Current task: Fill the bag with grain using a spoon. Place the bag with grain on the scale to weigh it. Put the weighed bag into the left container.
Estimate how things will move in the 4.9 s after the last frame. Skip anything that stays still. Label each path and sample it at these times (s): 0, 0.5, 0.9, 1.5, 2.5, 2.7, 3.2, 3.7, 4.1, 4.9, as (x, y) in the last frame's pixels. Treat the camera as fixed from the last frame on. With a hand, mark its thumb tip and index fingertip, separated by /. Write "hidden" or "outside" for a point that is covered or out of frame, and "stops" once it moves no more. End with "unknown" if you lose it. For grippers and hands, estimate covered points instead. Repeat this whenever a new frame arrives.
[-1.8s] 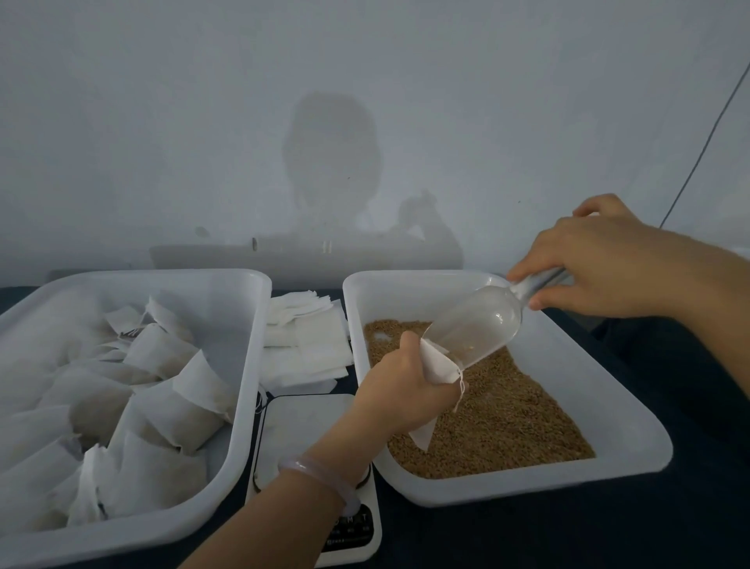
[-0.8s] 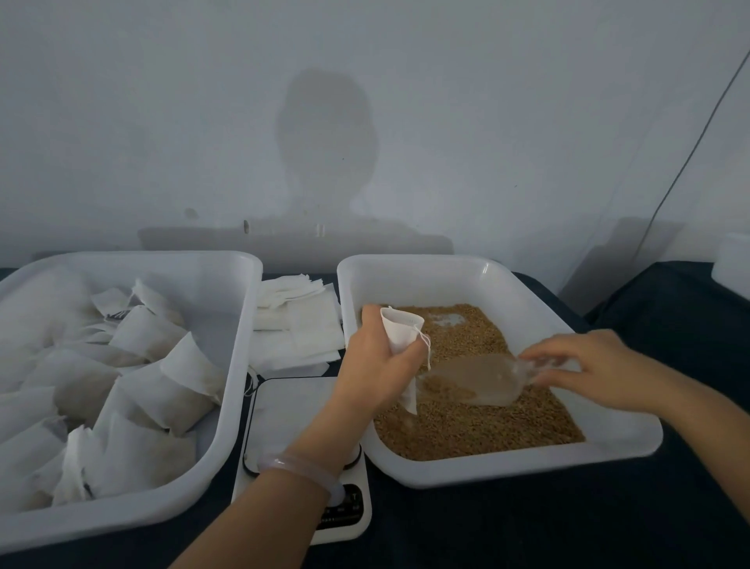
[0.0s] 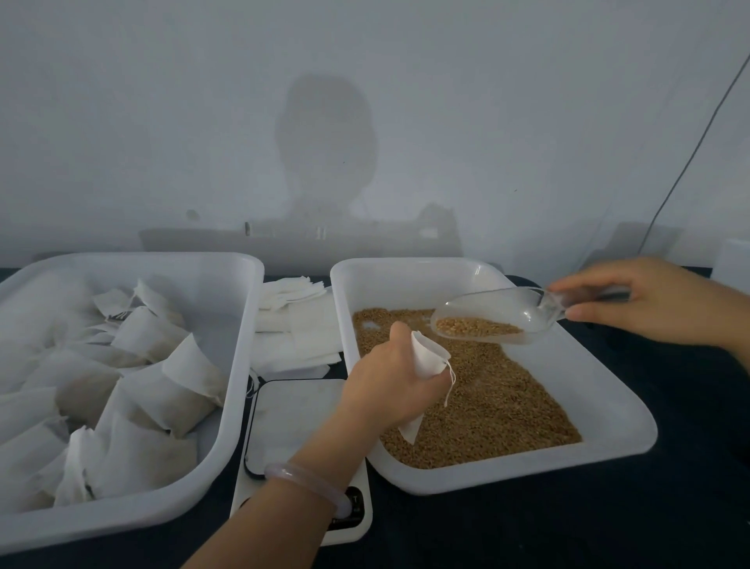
clear plastic scoop: (510, 314) (485, 309) (512, 342) (458, 414) stops
white drawstring filter bag: (427, 370) (426, 369) (419, 362) (343, 353) (299, 396) (300, 405) (303, 401) (305, 393) (305, 392) (302, 351)
left hand: (449, 365)/(414, 348) (450, 365)/(414, 349) (432, 348)/(416, 349) (359, 322)/(383, 306) (292, 389)/(269, 393) (300, 393)/(287, 397) (300, 388)/(288, 394) (299, 382)/(304, 369) (298, 382)/(306, 372) (314, 379)/(322, 347)
right hand: (563, 317)/(542, 294) (531, 283)/(506, 262) (560, 349)/(546, 326) (365, 386)/(353, 327) (299, 399)/(328, 404) (292, 401)/(305, 408) (302, 396)/(303, 391) (302, 398)/(293, 345) (301, 397)/(293, 346) (308, 348)/(314, 340)

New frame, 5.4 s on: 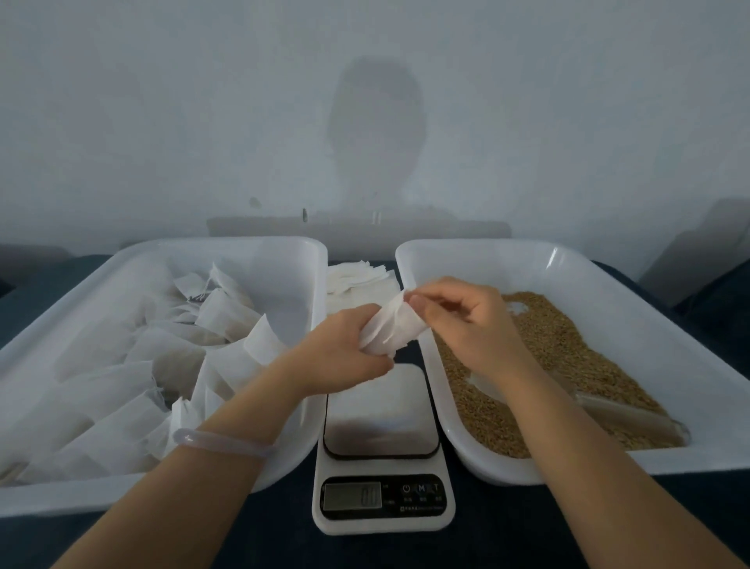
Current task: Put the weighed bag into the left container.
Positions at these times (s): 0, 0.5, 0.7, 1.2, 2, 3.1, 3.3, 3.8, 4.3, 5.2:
clear plastic scoop: (580, 406) (536, 395) (518, 397) (520, 388) (624, 291) (588, 263) (540, 362) (546, 424) stops
white drawstring filter bag: (393, 326) (393, 310) (408, 311) (418, 311) (541, 321) (497, 295) (464, 273) (402, 300) (358, 367) (372, 396)
left hand: (389, 357)/(389, 337) (402, 354)/(386, 316) (401, 353)/(388, 309) (398, 355)/(391, 310) (483, 344)/(480, 317) (476, 325)/(455, 311) (465, 309)/(448, 286) (401, 358)/(406, 330) (372, 365)/(350, 370) (374, 384)/(358, 377)
right hand: (417, 291)/(408, 295) (577, 420)/(575, 401) (559, 399)/(550, 386) (560, 387)/(550, 365) (678, 287)/(655, 261) (642, 271)/(631, 240) (577, 367)/(569, 346) (371, 322)/(387, 306) (363, 389)/(384, 373) (368, 396)/(381, 371)

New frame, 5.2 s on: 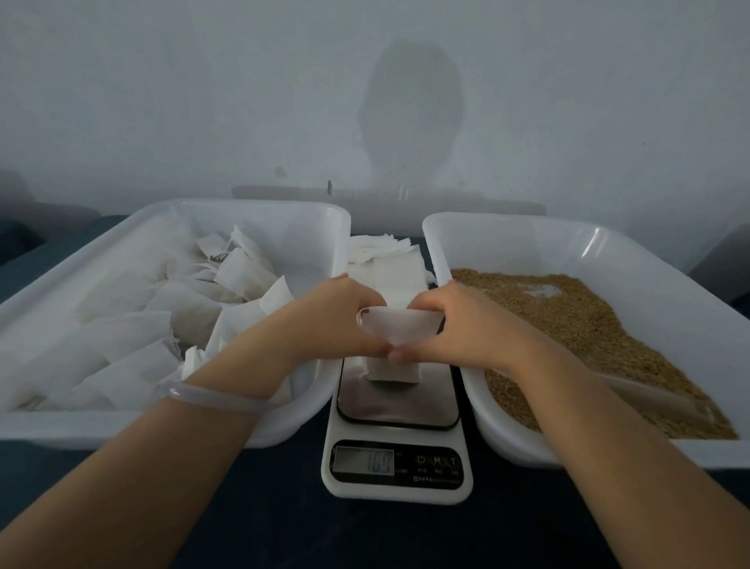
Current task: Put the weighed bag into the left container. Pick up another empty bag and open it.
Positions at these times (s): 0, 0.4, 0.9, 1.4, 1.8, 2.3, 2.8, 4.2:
white drawstring filter bag: (396, 340) (396, 348) (394, 346) (377, 292) (290, 327) (252, 309) stops
white drawstring filter bag: hidden hidden hidden hidden (391, 284) (391, 284) (384, 289) (398, 263)
left hand: (394, 348)/(377, 338) (392, 339)/(390, 327) (390, 335)/(389, 326) (368, 270)/(350, 287) (276, 317)/(275, 318) (326, 270)/(325, 253) (340, 279)/(337, 274) (377, 261)/(370, 273)
right hand: (387, 358)/(402, 335) (387, 355)/(394, 319) (390, 351)/(395, 318) (404, 282)/(407, 269) (414, 277)/(412, 266) (414, 280)/(407, 271) (392, 282)/(396, 288) (427, 272)/(432, 252)

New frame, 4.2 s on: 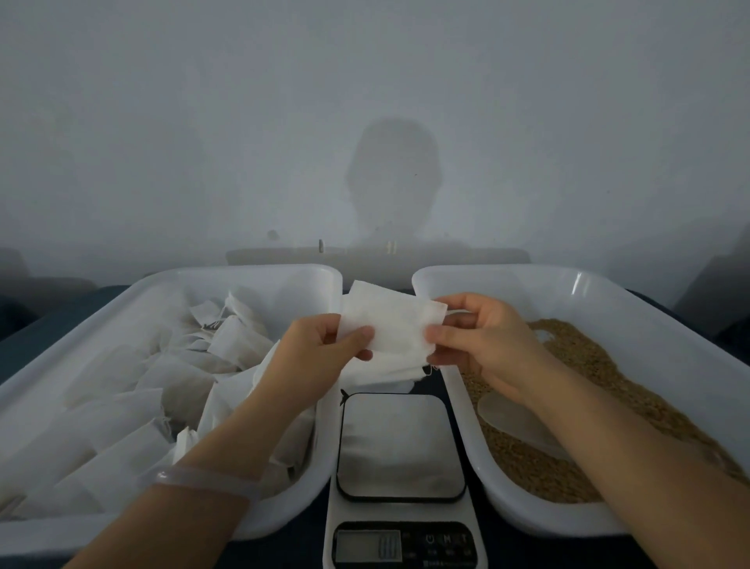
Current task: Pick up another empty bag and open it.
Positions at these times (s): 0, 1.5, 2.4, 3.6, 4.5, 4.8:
white drawstring filter bag: (390, 326) (393, 351) (395, 346) (397, 350) (392, 358) (389, 343)
left hand: (369, 326)/(363, 338) (388, 341)/(400, 335) (384, 335)/(376, 354) (376, 366)/(371, 334) (405, 379)/(390, 356) (413, 363)/(390, 338)
right hand: (419, 335)/(422, 313) (409, 347)/(381, 342) (405, 347)/(379, 343) (407, 364)/(405, 362) (459, 290)/(448, 286) (586, 416)/(576, 389)

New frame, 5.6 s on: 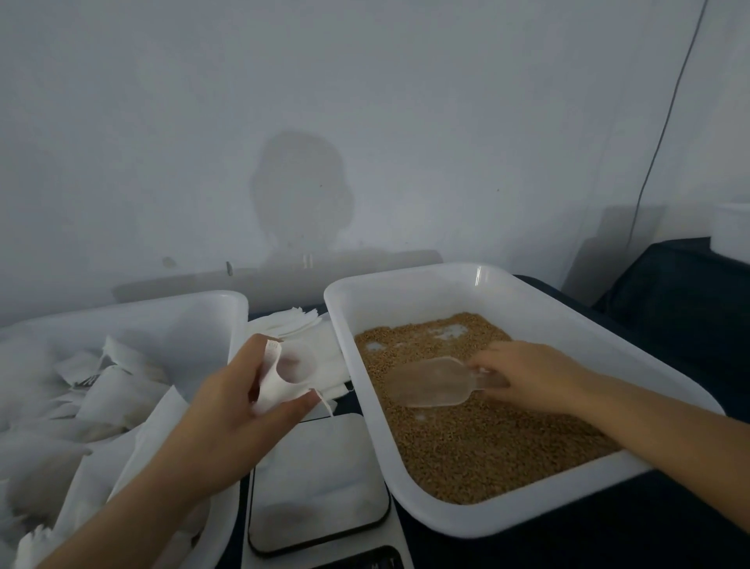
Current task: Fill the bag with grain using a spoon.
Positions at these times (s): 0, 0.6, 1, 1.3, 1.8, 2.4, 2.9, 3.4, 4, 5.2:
clear plastic scoop: (439, 382) (502, 455) (519, 423) (523, 401) (500, 404) (514, 389) (534, 334) (506, 323) (497, 297) (519, 308)
white drawstring filter bag: (288, 375) (288, 376) (288, 375) (289, 374) (290, 375) (436, 336) (443, 353) (445, 359) (431, 346) (435, 351)
left hand: (312, 388)/(286, 374) (313, 388)/(290, 372) (313, 388)/(290, 373) (313, 389)/(292, 374) (318, 391)/(290, 370) (477, 366)/(426, 330) (473, 371)/(426, 341) (474, 377)/(426, 352) (462, 355)/(419, 350) (462, 367)/(418, 350)
right hand: (475, 392)/(464, 380) (535, 447)/(500, 432) (570, 409)/(535, 385) (566, 386)/(540, 367) (549, 403)/(526, 371) (557, 388)/(537, 351) (590, 338)/(563, 305) (554, 293)/(523, 269) (552, 270)/(529, 247) (584, 294)/(547, 269)

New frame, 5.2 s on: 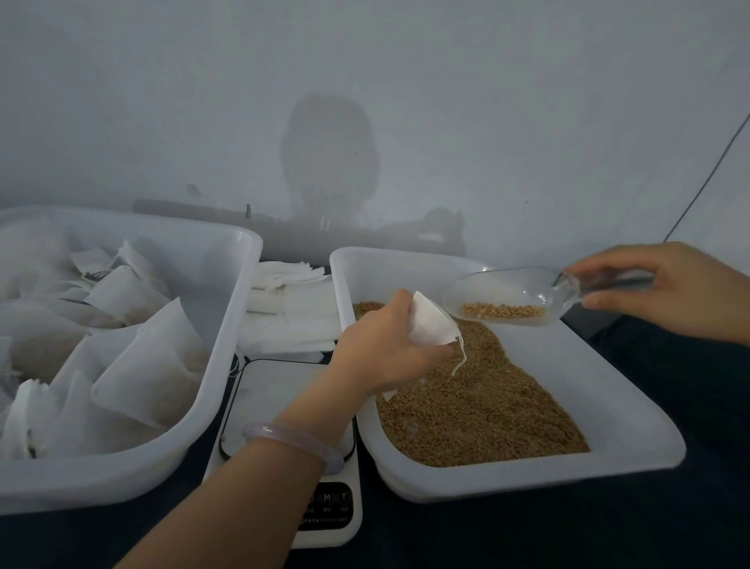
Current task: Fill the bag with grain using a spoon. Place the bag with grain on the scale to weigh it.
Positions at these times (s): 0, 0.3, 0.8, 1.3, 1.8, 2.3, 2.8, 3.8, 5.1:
clear plastic scoop: (521, 296) (500, 287) (506, 290) (461, 401) (402, 389) (402, 389) (402, 389) (402, 389) hidden
white drawstring filter bag: (430, 325) (430, 326) (428, 322) (376, 290) (286, 302) (302, 303) (303, 313) (288, 381) (292, 373)
left hand: (451, 345)/(414, 320) (451, 346)/(412, 324) (447, 337)/(413, 323) (389, 257)/(419, 272) (291, 275)/(337, 277) (314, 293)/(324, 279) (297, 321)/(290, 326) (294, 364)/(270, 369) (289, 368)/(280, 364)
right hand: (585, 301)/(557, 271) (551, 279)/(539, 256) (563, 296)/(547, 267) (485, 408)/(475, 381) (306, 310)/(288, 276) (303, 308)/(318, 314) (306, 321)/(307, 308) (296, 374)/(298, 392) (287, 388)/(293, 315)

